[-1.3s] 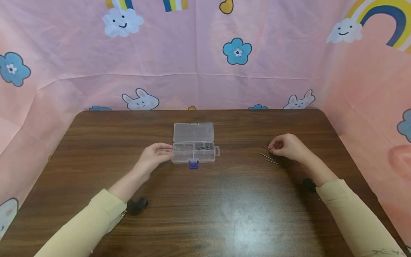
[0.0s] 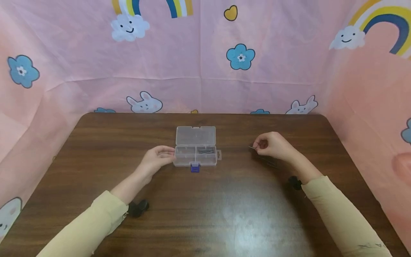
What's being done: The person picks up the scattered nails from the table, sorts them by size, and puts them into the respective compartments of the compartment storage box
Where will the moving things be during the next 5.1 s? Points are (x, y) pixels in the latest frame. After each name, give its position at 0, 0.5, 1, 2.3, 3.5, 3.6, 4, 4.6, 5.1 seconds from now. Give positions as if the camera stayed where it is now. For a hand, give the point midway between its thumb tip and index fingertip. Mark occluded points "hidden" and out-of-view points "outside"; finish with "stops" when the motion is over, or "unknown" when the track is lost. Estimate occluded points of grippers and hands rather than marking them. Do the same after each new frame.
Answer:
long steel nail: (252, 148) (230, 145) (211, 147) hidden hidden hidden hidden hidden hidden
right hand: (249, 149) (227, 147) (209, 147) (208, 146) (249, 149) (253, 151) (261, 159) stops

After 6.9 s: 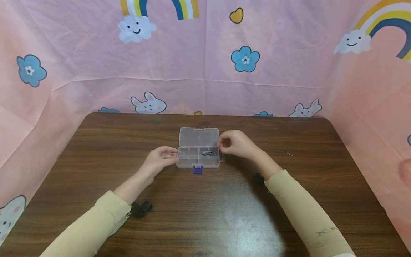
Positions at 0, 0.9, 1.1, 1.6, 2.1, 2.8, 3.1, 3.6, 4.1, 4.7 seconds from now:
long steel nail: (217, 147) (207, 151) hidden hidden hidden hidden hidden hidden hidden hidden
long steel nail: (277, 170) (277, 170) (277, 170) (277, 170) (277, 170) (277, 170) (277, 170) (275, 169) (271, 163) (251, 154)
right hand: (213, 148) (203, 150) (207, 149) (223, 147) (245, 153) (262, 165) (266, 168) (268, 169) (265, 164) (244, 154)

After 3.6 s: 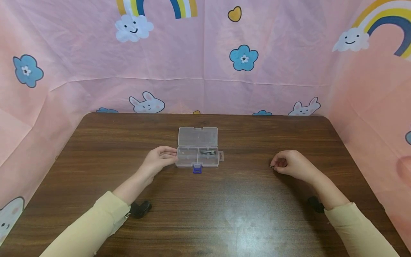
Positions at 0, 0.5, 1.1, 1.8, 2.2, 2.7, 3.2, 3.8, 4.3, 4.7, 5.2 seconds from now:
long steel nail: (274, 168) (270, 162) (250, 153) (220, 146) (209, 147) (205, 150) hidden hidden hidden hidden hidden
right hand: (267, 168) (264, 163) (243, 153) (216, 146) (206, 147) (201, 149) (202, 148) (224, 142) (245, 143) (260, 145) (271, 148)

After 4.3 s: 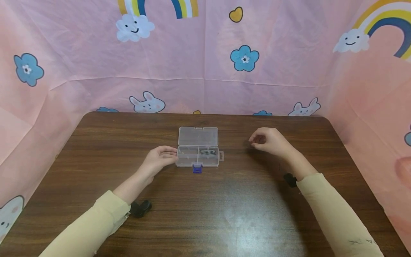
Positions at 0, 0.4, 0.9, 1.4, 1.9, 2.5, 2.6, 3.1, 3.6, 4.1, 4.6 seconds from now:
short steel nail: (279, 151) (279, 151) (279, 151) (279, 151) (278, 151) (265, 148) (262, 146) (236, 146) (218, 148) (210, 154) (210, 156)
right hand: (245, 143) (260, 145) (271, 148) (272, 151) (271, 152) (260, 148) (256, 147) (232, 147) (214, 150) (206, 154) (205, 155)

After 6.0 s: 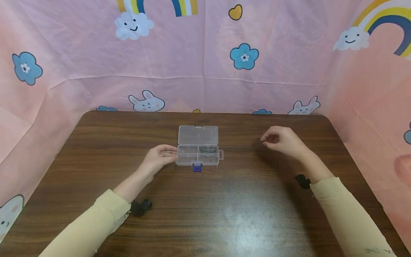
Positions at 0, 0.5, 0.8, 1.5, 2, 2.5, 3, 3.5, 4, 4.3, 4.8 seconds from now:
short steel nail: hidden hidden (289, 151) (289, 151) (289, 151) (289, 151) (286, 151) (271, 144) (250, 140) (236, 141) (220, 147)
right hand: (256, 143) (272, 145) (279, 147) (286, 149) (282, 151) (283, 152) (281, 152) (266, 146) (245, 141) (231, 143) (216, 148)

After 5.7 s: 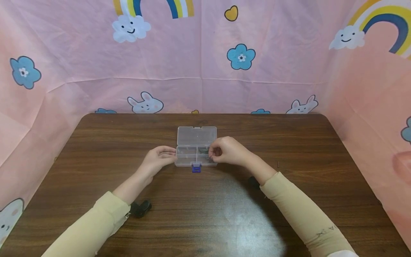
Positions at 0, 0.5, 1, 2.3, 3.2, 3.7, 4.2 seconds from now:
right hand: (205, 157) (210, 154) (229, 148) (270, 158) (271, 164) stops

